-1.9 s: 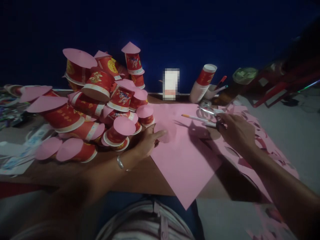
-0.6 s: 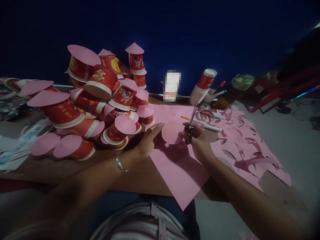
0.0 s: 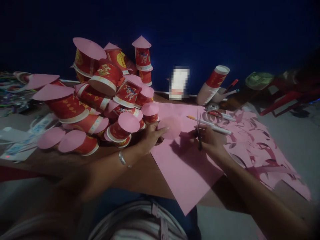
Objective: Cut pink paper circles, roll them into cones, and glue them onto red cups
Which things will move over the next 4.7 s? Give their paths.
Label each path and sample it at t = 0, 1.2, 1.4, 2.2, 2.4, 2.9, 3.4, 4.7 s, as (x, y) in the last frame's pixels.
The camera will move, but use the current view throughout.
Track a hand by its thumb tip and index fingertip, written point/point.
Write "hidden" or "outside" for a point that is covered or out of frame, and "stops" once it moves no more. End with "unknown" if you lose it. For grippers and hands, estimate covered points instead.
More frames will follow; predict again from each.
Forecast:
black-handled scissors: (199, 132) (187, 141) (187, 141) (188, 142) (188, 142) (188, 142) (188, 141) (208, 137)
right hand: (189, 140)/(194, 127) (190, 150)/(185, 144) (191, 150)/(185, 144) (192, 150)/(186, 144) (192, 150)/(186, 145) (193, 150)/(186, 145) (195, 148)/(187, 143) (176, 135)/(179, 137)

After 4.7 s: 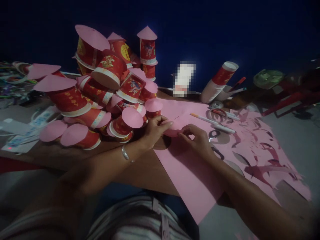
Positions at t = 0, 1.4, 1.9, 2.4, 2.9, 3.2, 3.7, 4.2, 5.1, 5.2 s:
pink paper circle: (173, 128) (179, 134) (179, 135) (179, 137) (180, 149) (178, 145) stops
white pen with orange tip: (205, 119) (205, 119) (205, 119) (205, 119) (205, 119) (205, 119) (202, 116) (192, 128) (195, 131) (196, 131)
large pink paper sheet: (191, 159) (191, 159) (191, 159) (191, 159) (192, 153) (189, 150) stops
left hand: (174, 122)/(168, 125) (180, 131)/(178, 124) (180, 132)/(177, 124) (176, 127)/(175, 123) (179, 138)/(184, 135) (176, 138)/(182, 133) (175, 137)/(177, 138) (172, 134)/(173, 131) (187, 129)/(182, 135) (186, 128)/(181, 133)
right hand: (179, 132)/(182, 135) (184, 129)/(187, 122) (182, 132)/(182, 127) (190, 148)/(185, 141) (185, 145)/(176, 138) (206, 124)/(202, 122) (203, 118)/(201, 118) (193, 128)/(189, 128) (202, 129)/(198, 136) (201, 129)/(196, 135)

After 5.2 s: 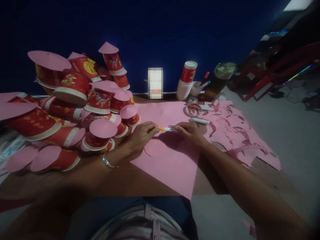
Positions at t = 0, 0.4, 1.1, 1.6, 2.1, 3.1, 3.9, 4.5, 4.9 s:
white pen with orange tip: (170, 129) (180, 112) (176, 114) stops
white glue stick: (200, 121) (197, 114) (169, 129) (173, 122) (173, 122) (166, 131) (175, 123) (168, 133) (157, 144)
small glue stick cap: hidden hidden (163, 125) (157, 123) (159, 117) stops
left hand: (159, 129)/(157, 135) (168, 112)/(168, 116) (170, 129)/(170, 125) (158, 126)/(161, 121) (165, 126)/(164, 114) (164, 134)/(161, 132) (161, 136)/(158, 122) (152, 159)/(154, 157) (150, 159)/(147, 162)
right hand: (173, 127)/(173, 133) (195, 111)/(191, 108) (169, 134)/(166, 129) (174, 124)/(172, 128) (175, 123)/(174, 123) (170, 131)/(172, 134) (177, 123)/(179, 123) (166, 133)/(168, 130) (154, 145)/(155, 144)

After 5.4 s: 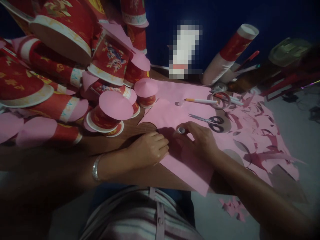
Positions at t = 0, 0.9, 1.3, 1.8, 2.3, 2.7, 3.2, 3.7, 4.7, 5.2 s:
white glue stick: (180, 131) (178, 133) (181, 127) (195, 123) (180, 128) (209, 113) (201, 115) (198, 124) (195, 122) (205, 108)
left hand: (168, 150)/(164, 151) (168, 150)/(161, 153) (169, 150)/(165, 151) (169, 150)/(163, 152) (168, 150)/(163, 152) (170, 150)/(168, 148) (178, 135)/(178, 112) (193, 126)/(191, 121) (190, 124)/(188, 121) (183, 106)/(186, 103)
right hand: (178, 132)/(178, 133) (175, 135)/(175, 135) (178, 130)/(178, 129) (191, 125)/(191, 125) (177, 130)/(177, 130) (210, 112)/(209, 111) (207, 113)/(203, 113) (203, 124)/(200, 121) (199, 127)/(198, 121) (214, 103)/(215, 103)

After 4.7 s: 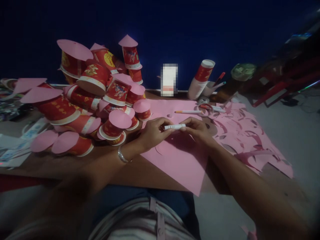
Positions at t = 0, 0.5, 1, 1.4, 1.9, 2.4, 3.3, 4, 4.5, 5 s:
pink paper circle: (164, 145) (164, 145) (164, 145) (164, 145) (164, 145) (165, 142) (164, 128) (169, 134) (171, 133) (172, 134)
white glue stick: (175, 127) (187, 117) (187, 114) (184, 116) (183, 117) (181, 119) stops
small glue stick cap: (169, 116) (172, 114) (176, 113) (175, 116) (175, 117) (173, 119) stops
left hand: (174, 129)/(173, 127) (173, 117)/(175, 115) (177, 112)/(176, 111) (176, 116)/(175, 113) (168, 125)/(166, 114) (162, 145)/(163, 137) (165, 122)/(161, 125) (171, 128)/(167, 132) stops
right hand: (180, 130)/(182, 127) (193, 113)/(197, 113) (190, 115)/(192, 114) (187, 118)/(189, 117) (187, 118)/(187, 116) (186, 121)/(184, 120) (174, 130)/(177, 132) (173, 130)/(177, 134) (173, 131)/(178, 134) (174, 131)/(180, 134)

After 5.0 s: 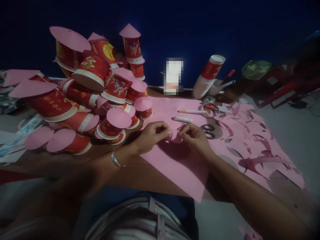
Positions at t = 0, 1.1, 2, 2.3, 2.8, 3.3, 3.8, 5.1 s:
left hand: (174, 132)/(170, 135) (174, 139)/(171, 138) (174, 143)/(174, 132) (173, 141)/(174, 131) (174, 142)/(175, 132) (175, 142)/(175, 133) (174, 141)/(175, 131) (174, 136)/(172, 127)
right hand: (177, 133)/(183, 136) (175, 134)/(175, 129) (175, 133)/(178, 138) (175, 132)/(179, 138) (175, 132)/(178, 137) (175, 132)/(178, 136) (174, 132)/(178, 137) (179, 127)/(180, 133)

